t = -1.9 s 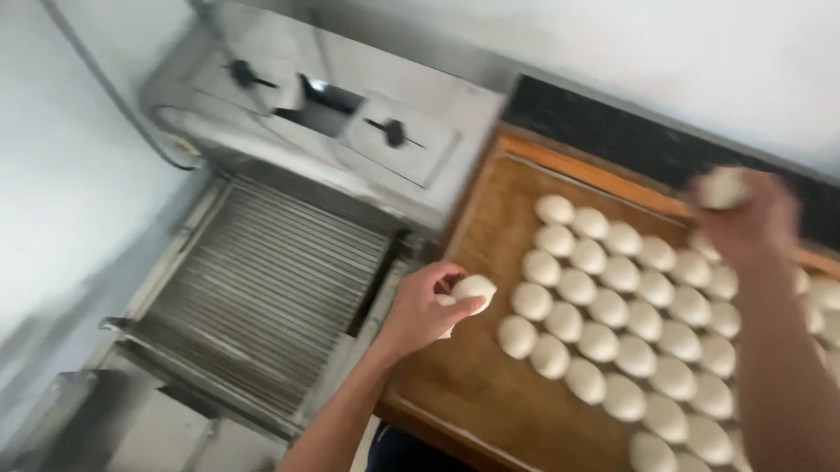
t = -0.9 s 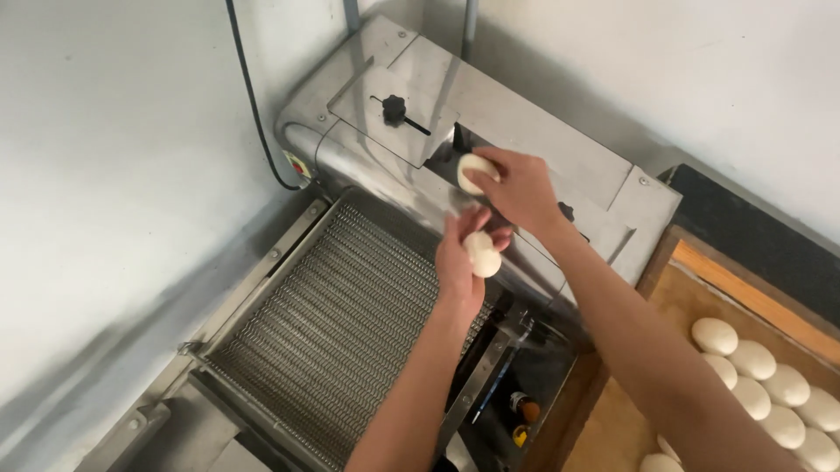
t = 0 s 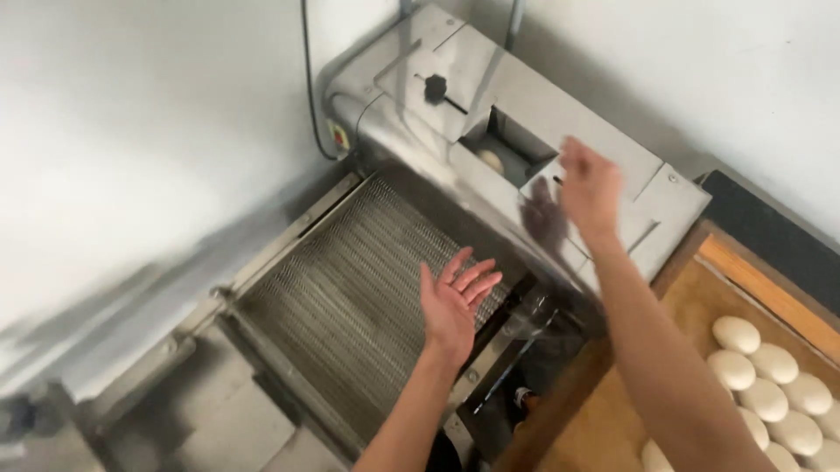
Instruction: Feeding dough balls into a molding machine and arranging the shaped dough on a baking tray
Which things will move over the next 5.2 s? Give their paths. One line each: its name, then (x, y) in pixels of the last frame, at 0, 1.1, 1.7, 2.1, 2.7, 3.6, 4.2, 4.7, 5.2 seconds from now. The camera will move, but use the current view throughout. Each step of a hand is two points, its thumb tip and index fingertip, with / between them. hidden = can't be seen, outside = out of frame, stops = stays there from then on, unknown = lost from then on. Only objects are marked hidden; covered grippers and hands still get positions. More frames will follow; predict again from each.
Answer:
left hand: (423, 267)/(470, 254) outside outside outside outside outside outside outside outside
right hand: (566, 158)/(559, 159) outside outside outside outside outside outside outside outside

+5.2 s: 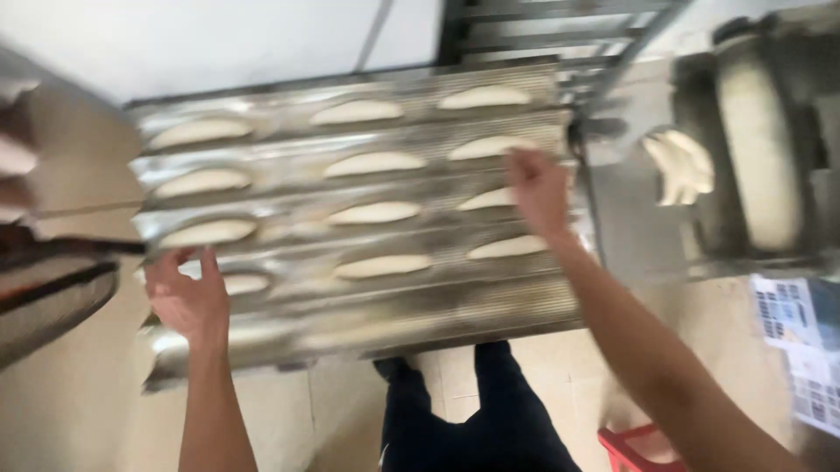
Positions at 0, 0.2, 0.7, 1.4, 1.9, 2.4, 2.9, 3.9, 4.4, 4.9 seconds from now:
elongated dough roll: (667, 168) (671, 157) (717, 148) (529, 291) (533, 298) (533, 298) (533, 298) (533, 298) (533, 298) hidden
elongated dough roll: hidden hidden (677, 166) (677, 166) (664, 171) (536, 261) (386, 322) (390, 325) (390, 325) hidden
elongated dough roll: hidden hidden hidden (662, 159) (662, 159) (662, 159) (662, 159) (419, 243) (282, 298) hidden
left hand: (213, 251)/(197, 249) (384, 203)/(377, 191) (600, 203)/(586, 187) (517, 285)/(494, 283) (579, 235)/(570, 233) (526, 242)/(513, 240) (365, 317)/(342, 318) (359, 278)/(360, 261) (195, 318)/(193, 334) outside
right hand: (516, 160)/(514, 155) (687, 145)/(695, 145) (698, 151)/(722, 133) (605, 252)/(596, 244) (669, 171)/(693, 164) (560, 266)/(546, 237) (451, 287)/(448, 280) (403, 288)/(390, 261) (267, 350)/(255, 336) outside

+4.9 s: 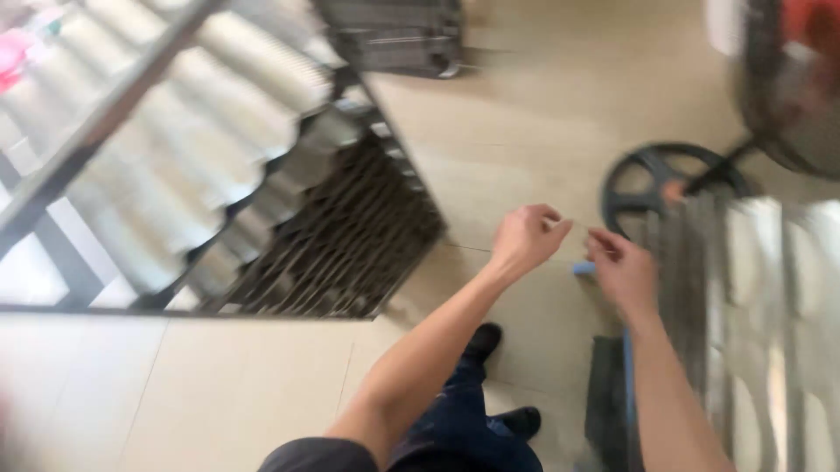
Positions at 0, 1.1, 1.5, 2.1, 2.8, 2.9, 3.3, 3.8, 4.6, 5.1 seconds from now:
perforated metal baguette tray: hidden (280, 311) outside outside outside outside hidden hidden hidden hidden
left hand: (570, 224)/(556, 220) (190, 338)/(213, 340) (386, 435)/(377, 438) (729, 363)/(699, 351) unknown
right hand: (587, 244)/(587, 233) (409, 306)/(404, 305) outside outside unknown

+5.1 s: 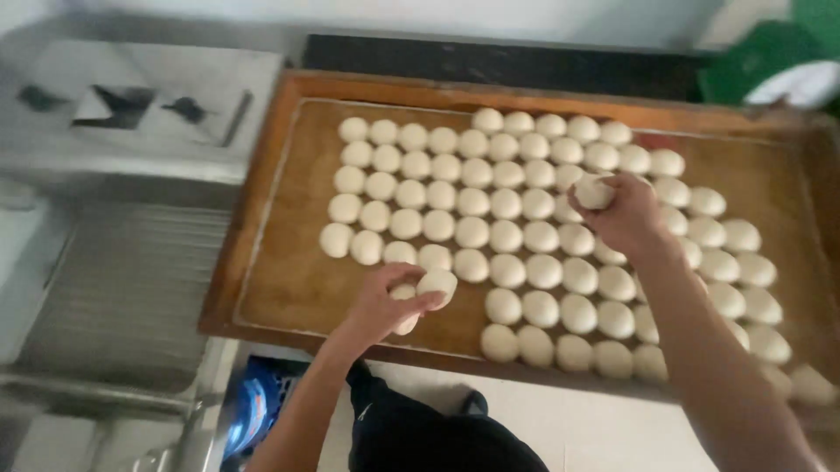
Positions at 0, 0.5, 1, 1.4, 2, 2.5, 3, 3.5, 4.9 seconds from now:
round dough ball: (593, 191) (142, 118) (63, 113) hidden hidden hidden hidden hidden hidden
round dough ball: (437, 287) (115, 197) (89, 135) (98, 116) hidden hidden hidden hidden hidden
round dough ball: (404, 308) (118, 238) (106, 170) (113, 163) (102, 116) hidden hidden hidden hidden
round dough ball: (616, 132) (616, 132) (616, 132) (616, 132) (616, 132) (616, 132) (607, 132) (490, 77) hidden
round dough ball: (336, 240) (336, 240) (336, 240) (336, 240) (336, 240) (334, 242) (295, 242) hidden (133, 152)
round dough ball: (345, 208) (345, 208) (345, 208) (345, 208) (345, 208) (345, 208) (345, 208) (333, 208) (74, 112)
left hand: (443, 301)/(429, 284) (96, 197)/(132, 195) (65, 137)/(106, 135) (53, 167)/(112, 142) (66, 158)/(126, 145) (343, 232)/(331, 236) (295, 247)/(283, 226) (334, 209)/(326, 205) (75, 160)/(124, 140)
right hand: (612, 177)/(603, 167) (140, 135)/(137, 101) (76, 100)/(84, 98) (99, 106)/(101, 97) (98, 112)/(94, 94) (454, 88)/(461, 84) (598, 141)/(619, 135) (488, 90)/(494, 66) (93, 106)/(89, 98)

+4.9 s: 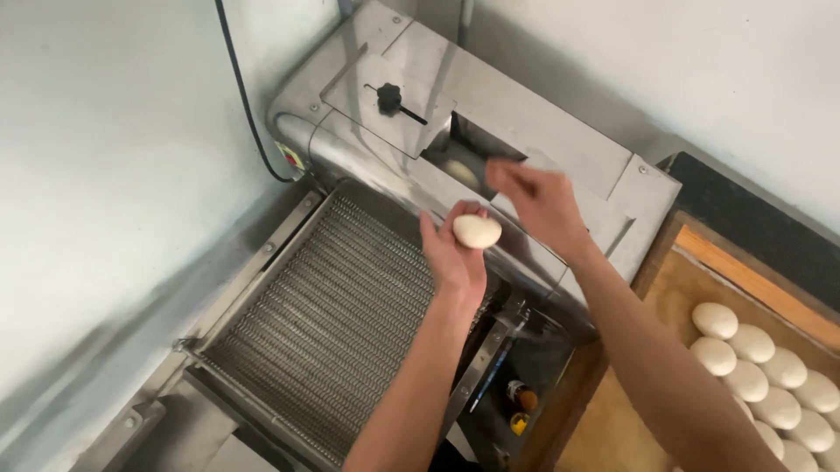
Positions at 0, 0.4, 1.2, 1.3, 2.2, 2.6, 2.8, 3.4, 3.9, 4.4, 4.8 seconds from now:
round dough ball: (476, 231) (464, 169) hidden hidden hidden hidden hidden hidden hidden hidden hidden
left hand: (419, 215)/(465, 204) (433, 237)/(469, 226) outside outside outside outside outside outside outside outside outside
right hand: (490, 181)/(484, 165) (453, 175)/(466, 150) outside outside outside outside outside outside outside outside outside

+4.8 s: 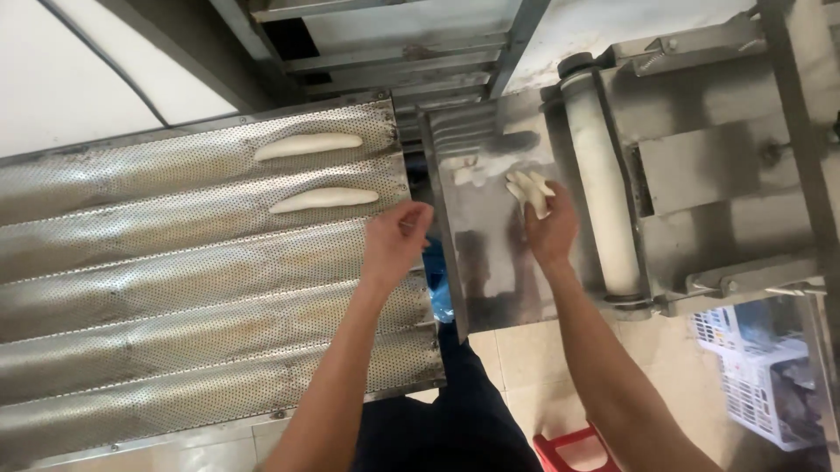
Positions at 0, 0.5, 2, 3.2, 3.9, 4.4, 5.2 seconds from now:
elongated dough roll: (532, 193) (335, 250) (339, 242) stops
elongated dough roll: hidden (473, 228) (335, 305) (343, 303) stops
elongated dough roll: hidden hidden (482, 242) (474, 238) (362, 358) (356, 360) (356, 360)
elongated dough roll: hidden hidden (514, 209) (514, 209) (514, 209) (528, 203) (152, 170)
left hand: (429, 215)/(429, 212) (309, 241)/(314, 239) (323, 293)/(321, 287) (450, 250)/(438, 233) (329, 356)/(315, 352) (449, 240)/(447, 233) (143, 159)/(146, 162)
right hand: (526, 205)/(547, 186) (347, 260)/(335, 237) (348, 316)/(341, 295) (496, 239)/(484, 221) (454, 287)/(454, 275) (527, 195)/(527, 194) (178, 165)/(185, 153)

